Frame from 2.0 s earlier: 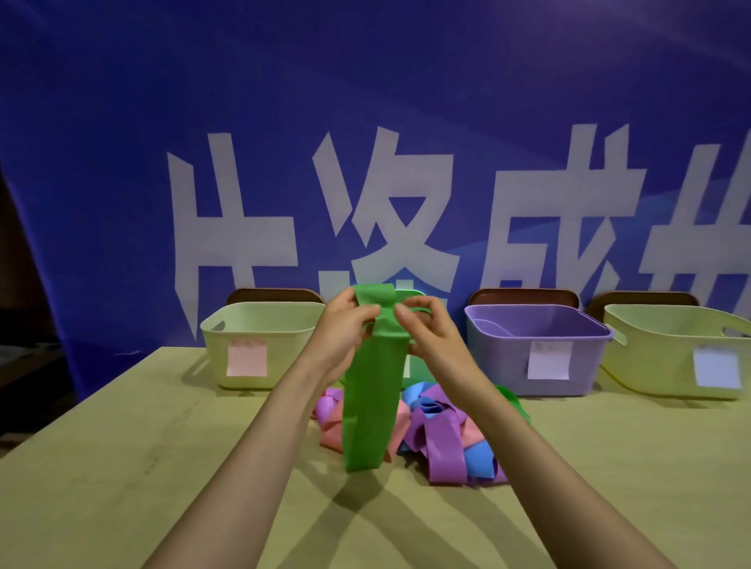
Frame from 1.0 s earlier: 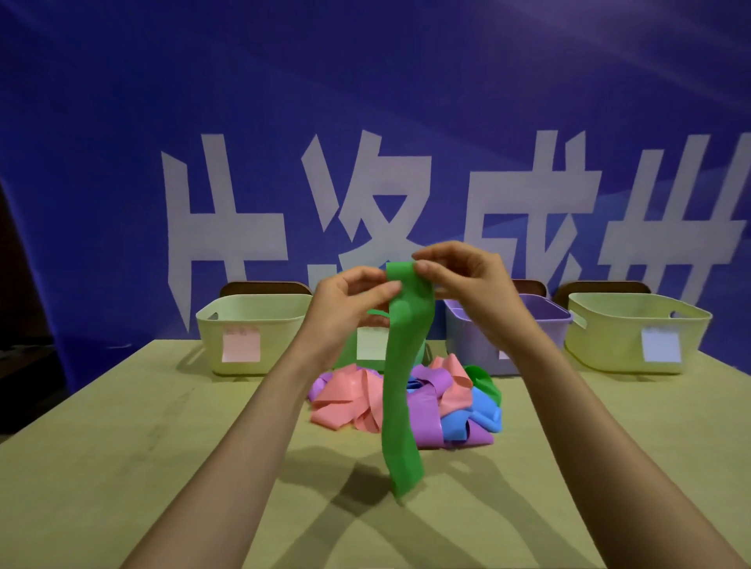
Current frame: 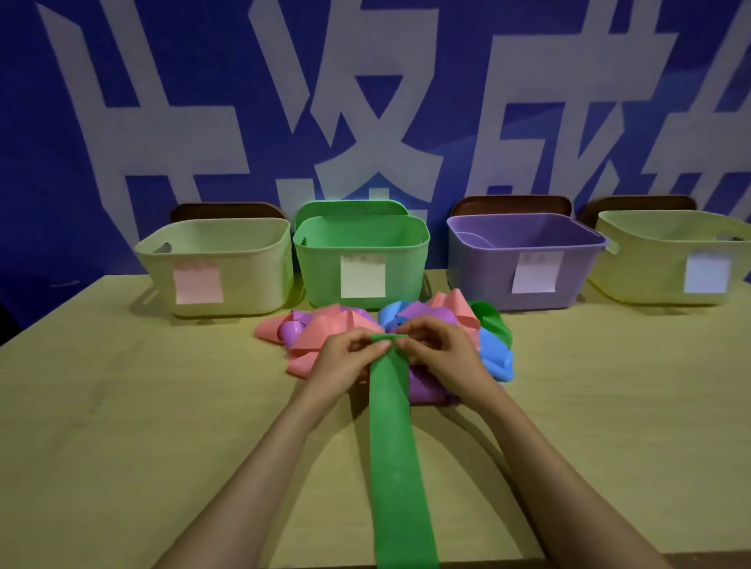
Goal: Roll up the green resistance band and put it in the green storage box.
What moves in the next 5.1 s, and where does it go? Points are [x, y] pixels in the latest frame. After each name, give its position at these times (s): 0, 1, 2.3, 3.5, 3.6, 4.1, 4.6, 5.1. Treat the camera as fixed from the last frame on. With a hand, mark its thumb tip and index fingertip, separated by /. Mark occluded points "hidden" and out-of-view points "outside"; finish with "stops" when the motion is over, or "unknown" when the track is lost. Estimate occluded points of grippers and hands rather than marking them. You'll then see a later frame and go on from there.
green resistance band: [397, 452] [399, 449] [400, 443] [406, 441] [406, 441] [401, 440] stops
right hand: [399, 340]/[396, 331] [404, 339]/[397, 331] [407, 335]/[398, 336] [404, 347]/[402, 341] [405, 349]/[403, 342] [405, 347]/[407, 333] [405, 355]/[405, 343] [404, 345]/[400, 340]

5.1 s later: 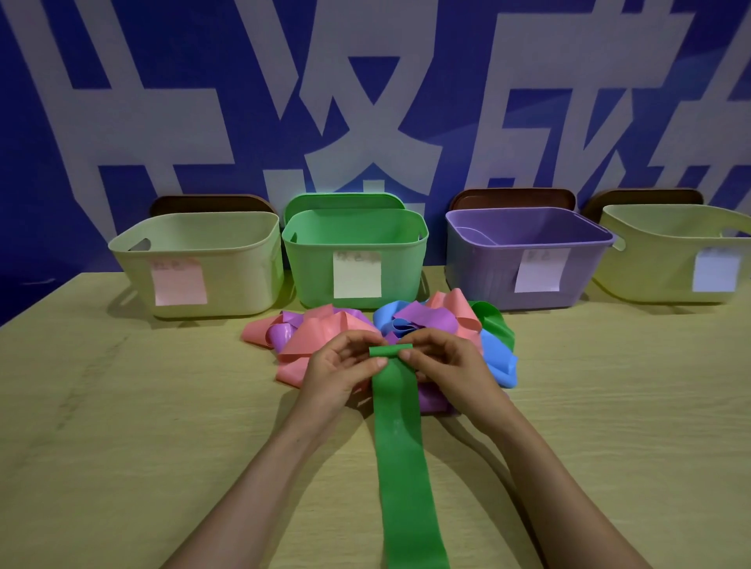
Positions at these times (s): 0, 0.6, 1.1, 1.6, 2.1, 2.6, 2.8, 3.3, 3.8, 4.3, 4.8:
green resistance band: [401, 452] [394, 450] [398, 438] [399, 426] [392, 413] [391, 403] [391, 399] [394, 389] [391, 379] [388, 375] [393, 362]
right hand: [402, 352]/[398, 346] [400, 352]/[397, 347] [402, 359]/[403, 344] [403, 359]/[404, 349] [402, 350]/[401, 348] [402, 355]/[403, 336] [407, 345]/[402, 348] [404, 355]/[405, 340] [404, 344]/[403, 329] [397, 365]/[399, 352] [402, 350]/[401, 336]

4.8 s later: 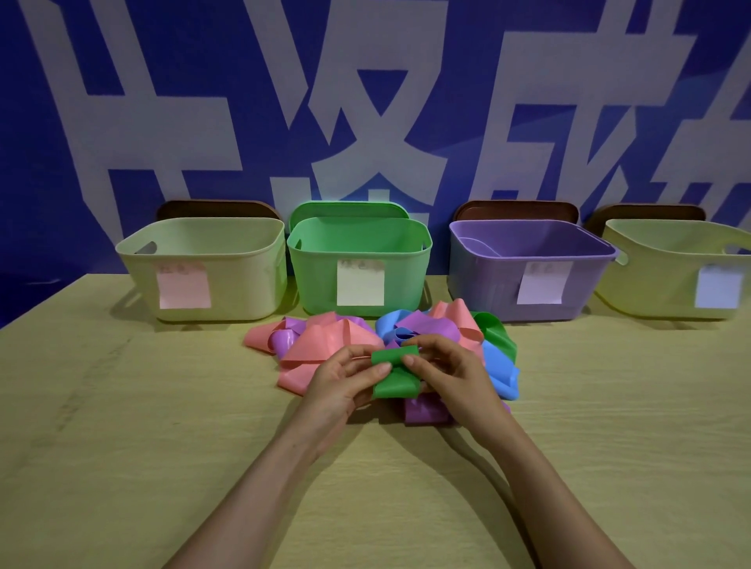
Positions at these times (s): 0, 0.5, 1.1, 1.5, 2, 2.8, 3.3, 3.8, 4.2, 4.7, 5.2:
green resistance band: [395, 372] [393, 372] [400, 345] [396, 260] [367, 198] [351, 268] [347, 277] [350, 275] [350, 275] [350, 275] hidden
green resistance band: [496, 333] [496, 333] [496, 333] [496, 333] [496, 333] [496, 333] [496, 333] [496, 333] [496, 333] [496, 333] [481, 332]
left hand: [388, 366]/[384, 349] [386, 370]/[381, 353] [388, 349]/[387, 334] [387, 264]/[385, 253] [365, 204]/[362, 203] [321, 265]/[331, 274] [324, 269]/[332, 279] [341, 222]/[342, 226] [375, 164]/[381, 161] [461, 309]/[460, 298] [456, 347]/[455, 318]
right hand: [405, 359]/[403, 346] [402, 358]/[401, 357] [404, 355]/[401, 331] [399, 253]/[399, 251] [366, 192]/[374, 190] [348, 269]/[358, 264] [338, 278]/[351, 276] [368, 207]/[369, 210] [439, 158]/[435, 158] [495, 305]/[493, 303] [483, 341]/[486, 339]

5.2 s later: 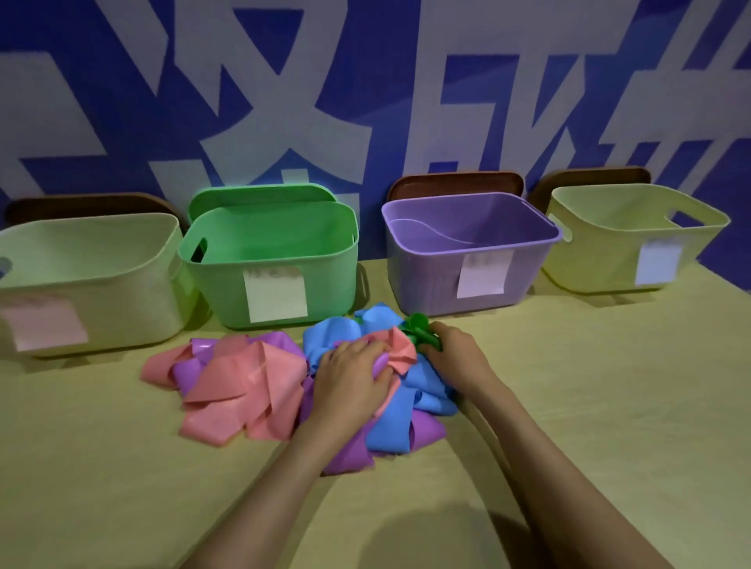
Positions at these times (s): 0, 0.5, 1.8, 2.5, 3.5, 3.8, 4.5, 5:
green resistance band: [420, 332] [423, 307] [320, 297] [292, 344] [324, 372] [314, 370] [343, 316] [336, 331]
blue resistance band: [340, 333] [382, 358] [304, 382] [316, 410] [270, 396] [283, 404] [296, 408] [271, 424]
left hand: [390, 359]/[389, 324] [331, 379]/[340, 362] [266, 267]/[275, 262] [268, 266]/[272, 275] [220, 306]/[228, 320] [217, 303]/[225, 309] [266, 308]/[270, 306] [324, 364]/[296, 308]
right hand: [422, 342]/[427, 338] [432, 250]/[421, 261] [367, 265]/[364, 278] [337, 279]/[328, 290] [323, 364]/[338, 270] [333, 364]/[344, 324] [329, 244]/[319, 257] [358, 206]/[335, 215]

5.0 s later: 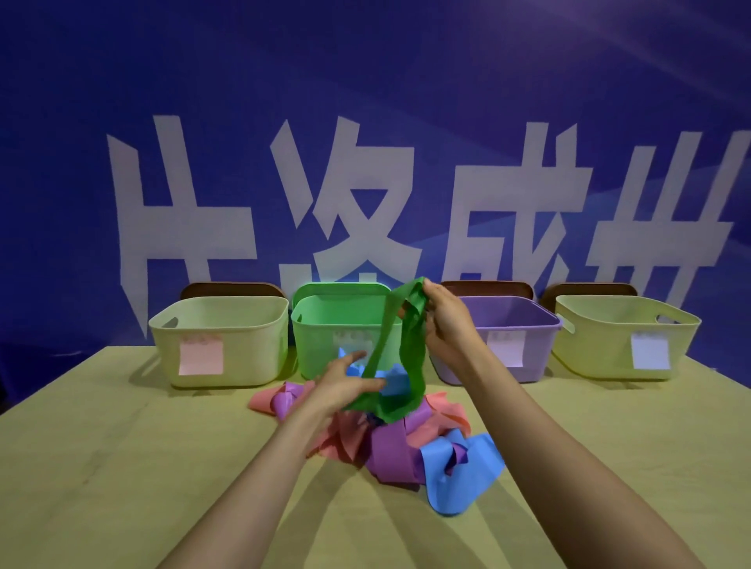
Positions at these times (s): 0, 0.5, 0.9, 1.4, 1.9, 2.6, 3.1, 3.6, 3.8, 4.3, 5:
green resistance band: [404, 355] [408, 329] [417, 341] [398, 337] [394, 341] [399, 369] [398, 362] [401, 352] [401, 374] [410, 381] [401, 415]
blue resistance band: [378, 378] [368, 396] stops
left hand: [391, 385]/[371, 352] [370, 313]/[368, 305] [381, 354]/[372, 291] [323, 353]/[325, 321] [316, 352]/[332, 342] [341, 338]/[343, 312] [303, 361]/[297, 338] [351, 333]/[343, 325] [337, 313]/[357, 319] [391, 328]/[392, 290] [412, 250]/[398, 248]
right hand: [421, 282]/[408, 286] [450, 289]/[448, 288] [450, 313]/[449, 298] [444, 308]/[449, 287] [470, 314]/[459, 306] [455, 340]/[440, 330] [461, 327]/[455, 321] [474, 349]/[462, 343] [455, 370]/[446, 362] [406, 327]/[400, 292] [439, 254]/[419, 261]

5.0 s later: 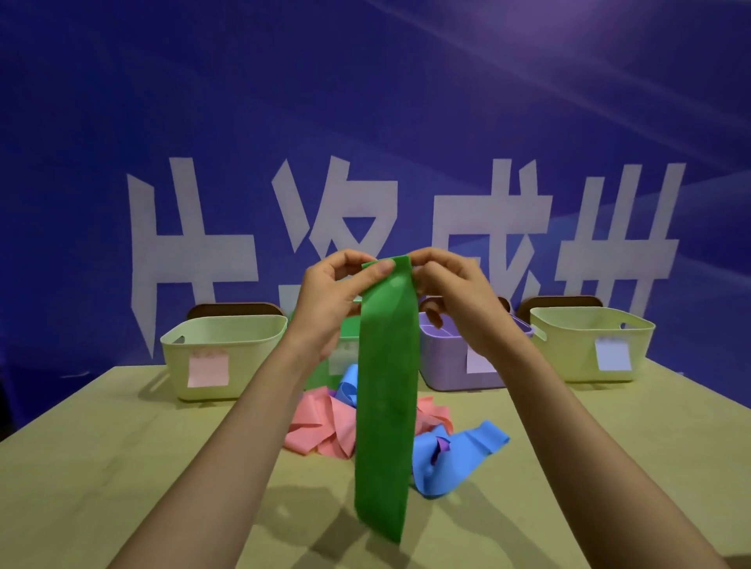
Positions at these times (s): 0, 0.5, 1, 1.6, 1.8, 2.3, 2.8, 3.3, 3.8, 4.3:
green resistance band: [386, 393] [387, 403] [389, 484] [383, 496] [383, 490] [382, 491] [381, 488] [385, 489] stops
left hand: [391, 264]/[381, 263] [375, 325]/[373, 317] [372, 355]/[366, 345] [366, 395]/[364, 391] [368, 390]/[370, 392] [365, 390]/[369, 391] [367, 392]/[370, 387] [372, 398]/[372, 393] [372, 401]/[374, 394] [374, 404]/[371, 393]
right hand: [413, 267]/[397, 272] [397, 320]/[388, 324] [388, 354]/[382, 352] [372, 393]/[371, 389] [378, 392]/[373, 387] [378, 393]/[375, 387] [379, 395]/[379, 389] [382, 401]/[382, 394] [383, 404]/[380, 396] [382, 397]/[383, 395]

